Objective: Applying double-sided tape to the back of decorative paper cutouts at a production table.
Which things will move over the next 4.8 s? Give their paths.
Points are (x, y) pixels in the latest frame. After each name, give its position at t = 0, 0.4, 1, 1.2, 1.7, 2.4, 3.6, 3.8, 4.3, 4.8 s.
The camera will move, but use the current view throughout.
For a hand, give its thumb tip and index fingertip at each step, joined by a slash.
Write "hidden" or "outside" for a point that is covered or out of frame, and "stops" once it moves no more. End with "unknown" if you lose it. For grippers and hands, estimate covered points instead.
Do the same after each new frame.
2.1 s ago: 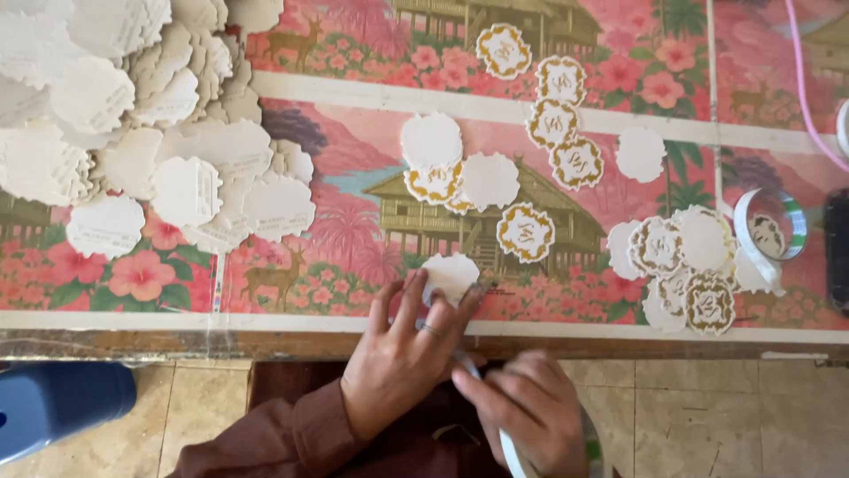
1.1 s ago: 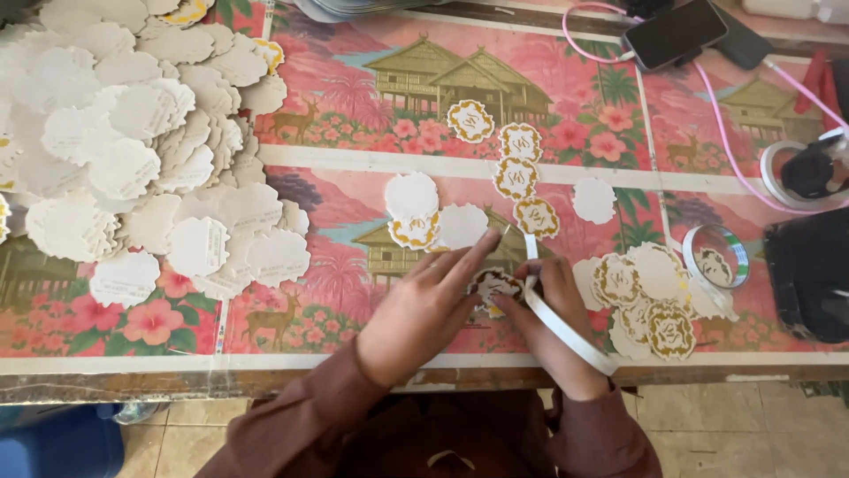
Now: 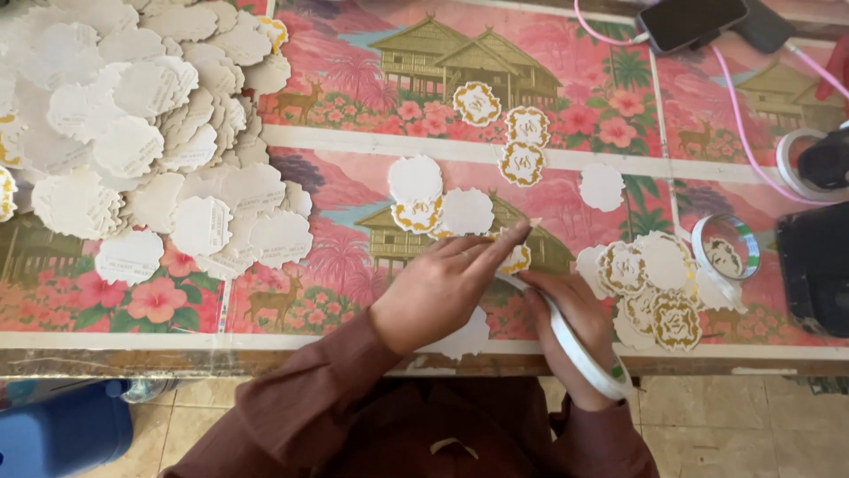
roll of white double-sided tape: (586, 352) (591, 347) (579, 371) (583, 371) (545, 381) (523, 343) (584, 298) (581, 312) (591, 364) (574, 366)
white and gold paper cutout: (460, 335) (460, 335) (441, 330) (428, 307) (410, 312) (419, 309) (261, 218) (233, 201) stops
white and gold paper cutout: (512, 256) (512, 247) (512, 247) (512, 247) (512, 247) (512, 247) (508, 249) (500, 283) (443, 307) (436, 316)
left hand: (480, 271)/(524, 224) (475, 257)/(515, 218) (418, 332)/(391, 249) (408, 311)/(369, 228) (390, 356)/(409, 323) (411, 365)/(435, 327) (333, 269)/(305, 220) (430, 290)/(428, 234) (443, 310)/(466, 244) (410, 312)/(459, 273)
right hand: (529, 291)/(521, 274) (525, 284)/(532, 262) (527, 317)/(532, 303) (533, 323)/(536, 305) (471, 328)/(460, 309) (449, 301)/(446, 294) (510, 263)/(526, 228) (510, 270)/(521, 263) (530, 309)/(527, 290) (498, 327)/(497, 282)

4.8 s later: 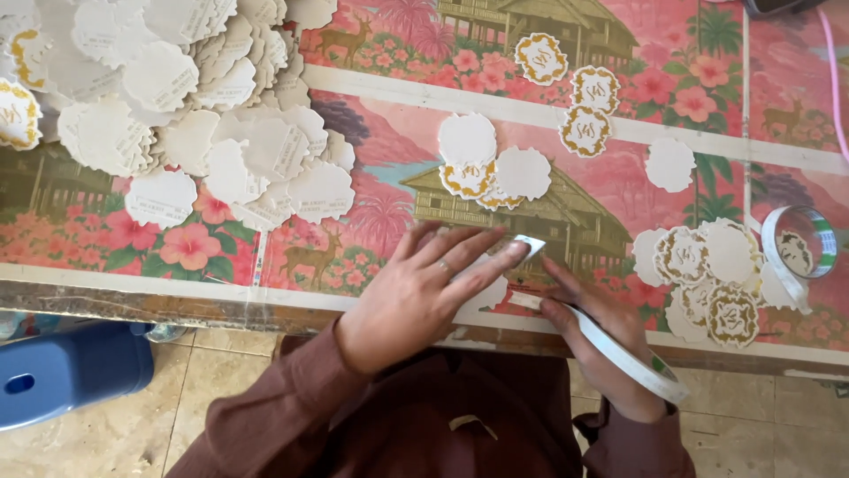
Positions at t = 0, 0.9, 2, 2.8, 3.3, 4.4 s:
roll of white double-sided tape: (627, 356) (608, 334) (626, 230) (609, 320) (587, 362) (632, 333)
white and gold paper cutout: (483, 291) (478, 278) (266, 134) stops
white and gold paper cutout: (523, 174) (523, 174) (538, 149) (504, 238) (477, 265) (471, 261)
left hand: (455, 284)/(520, 247) (499, 349)/(495, 295) (396, 195)/(399, 147) (475, 244)/(456, 166) (455, 268)/(458, 192) (440, 320)/(476, 294)
right hand: (545, 308)/(548, 261) (531, 282)/(528, 266) (556, 166)/(559, 160) (525, 257)/(540, 257) (513, 306)/(528, 276) (544, 303)/(533, 264)

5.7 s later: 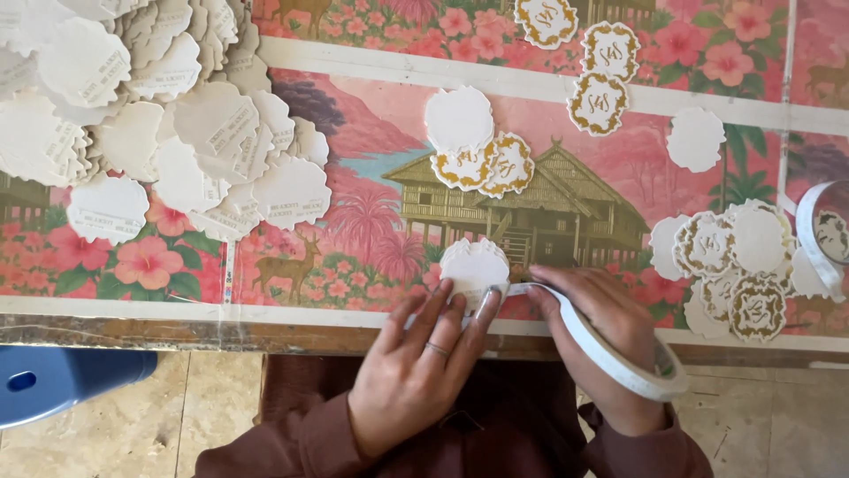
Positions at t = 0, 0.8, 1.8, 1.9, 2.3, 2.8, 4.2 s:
roll of white double-sided tape: (621, 349) (653, 398) (590, 340) (591, 344) (632, 338) (634, 336) (541, 397)
white and gold paper cutout: (474, 270) (473, 259) (483, 292) (481, 295) (461, 281) (288, 202) (304, 202)
white and gold paper cutout: hidden hidden hidden hidden (525, 270) (526, 261) (448, 295)
left hand: (485, 339)/(497, 297) (473, 298)/(519, 271) (455, 296)/(437, 192) (459, 300)/(429, 191) (438, 280)/(406, 184) (236, 186)/(276, 143) (397, 355)/(422, 321)
right hand: (529, 294)/(532, 273) (580, 310)/(587, 298) (501, 290)/(501, 293) (500, 296)/(499, 299) (549, 275)/(544, 276) (562, 282)/(567, 267) (467, 323)/(459, 291)

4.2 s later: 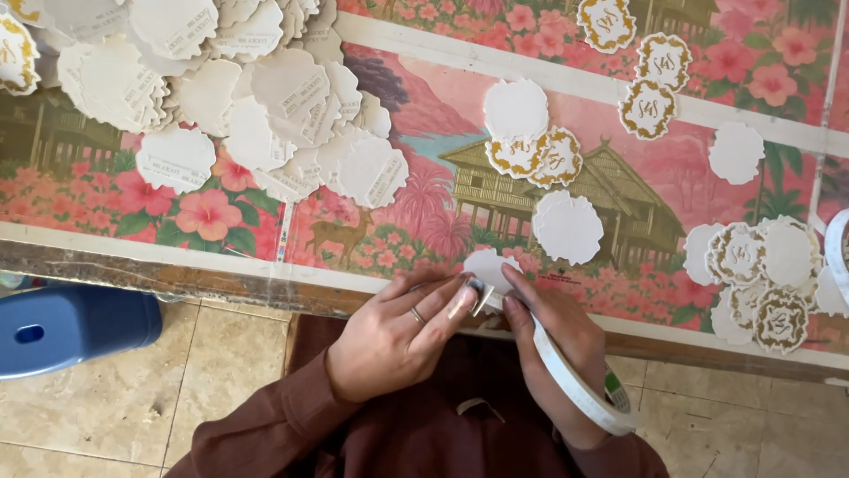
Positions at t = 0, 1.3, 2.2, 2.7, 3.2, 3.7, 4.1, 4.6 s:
roll of white double-sided tape: (581, 376) (674, 318) (686, 331) (677, 366) (612, 357) (638, 374) (672, 363) (669, 300)
white and gold paper cutout: (491, 275) (419, 202) (374, 172) (374, 172) (374, 172) (374, 172) (374, 172) hidden
white and gold paper cutout: hidden hidden (558, 253) (497, 282) (491, 283) (494, 283) (494, 320) hidden
white and gold paper cutout: (568, 226) (565, 224) (558, 215) (558, 215) (558, 215) (558, 215) (558, 215) (557, 208)
left hand: (444, 323)/(473, 293) (403, 251)/(428, 232) (572, 264)/(601, 186) (474, 328)/(503, 298) (458, 331)/(482, 319) (505, 351)/(507, 301) (491, 373)/(535, 355) (420, 183)/(435, 148)
right hand: (509, 302)/(506, 269) (570, 266)/(590, 226) (580, 266)/(605, 251) (584, 309)/(578, 266) (521, 302)/(508, 267) (559, 308)/(561, 289) (573, 295)/(593, 261) (581, 239)/(589, 221)

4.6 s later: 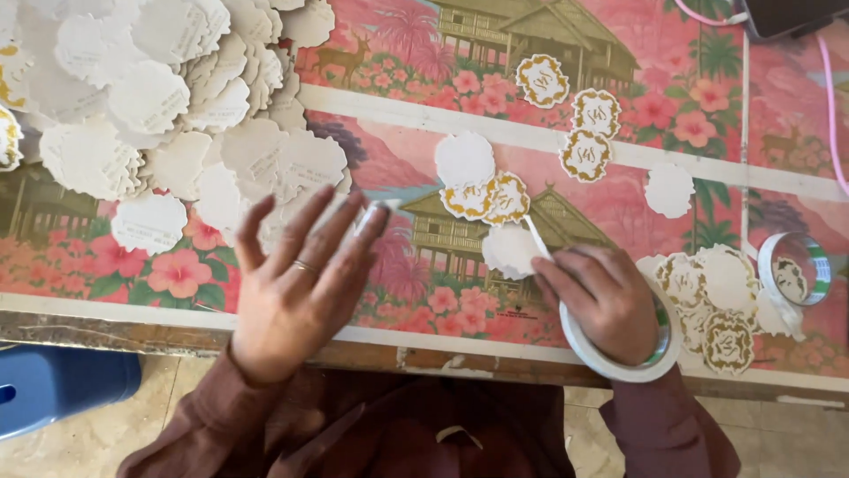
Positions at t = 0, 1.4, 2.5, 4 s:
roll of white double-sided tape: (618, 332) (589, 397) (623, 357) (640, 375)
white and gold paper cutout: hidden (469, 319) (481, 369) (321, 234)
white and gold paper cutout: (512, 250) (510, 252) (510, 252) (465, 318)
left hand: (375, 238)/(382, 211) (427, 362)/(462, 334) (467, 409)/(516, 408) (432, 362)/(482, 346)
right hand: (537, 277)/(541, 260) (509, 352)/(499, 308) (527, 308)/(549, 264) (568, 318)/(577, 277)

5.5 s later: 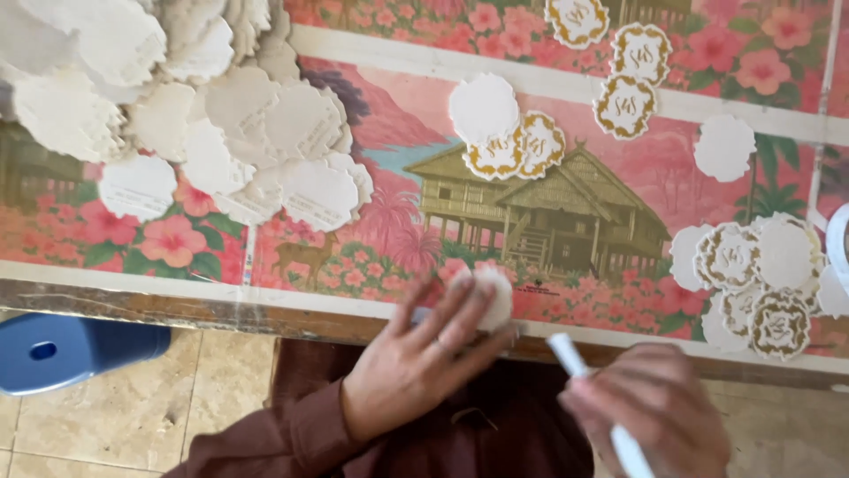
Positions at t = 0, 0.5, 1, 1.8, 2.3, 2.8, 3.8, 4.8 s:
roll of white double-sided tape: (639, 451) (655, 383) (650, 370) (655, 368) (666, 339) (605, 382) (584, 350) (692, 370)
white and gold paper cutout: (480, 297) (385, 233) (274, 159) stops
white and gold paper cutout: (483, 106) (483, 106) (503, 103) (500, 177) (493, 242) (511, 276) (451, 281) (468, 335)
left hand: (480, 349)/(516, 325) (363, 231)/(348, 159) (489, 147)/(530, 41) (481, 167)/(483, 60) (474, 244)/(481, 161) (499, 287)/(483, 180) (411, 342)/(438, 317) (447, 385)/(497, 382)
right hand: (560, 394)/(578, 384) (585, 307)/(605, 284) (579, 293)/(591, 276) (604, 283)/(611, 269) (595, 260)/(613, 256) (532, 298)/(549, 301) (490, 310)/(480, 261) (604, 287)/(619, 269)

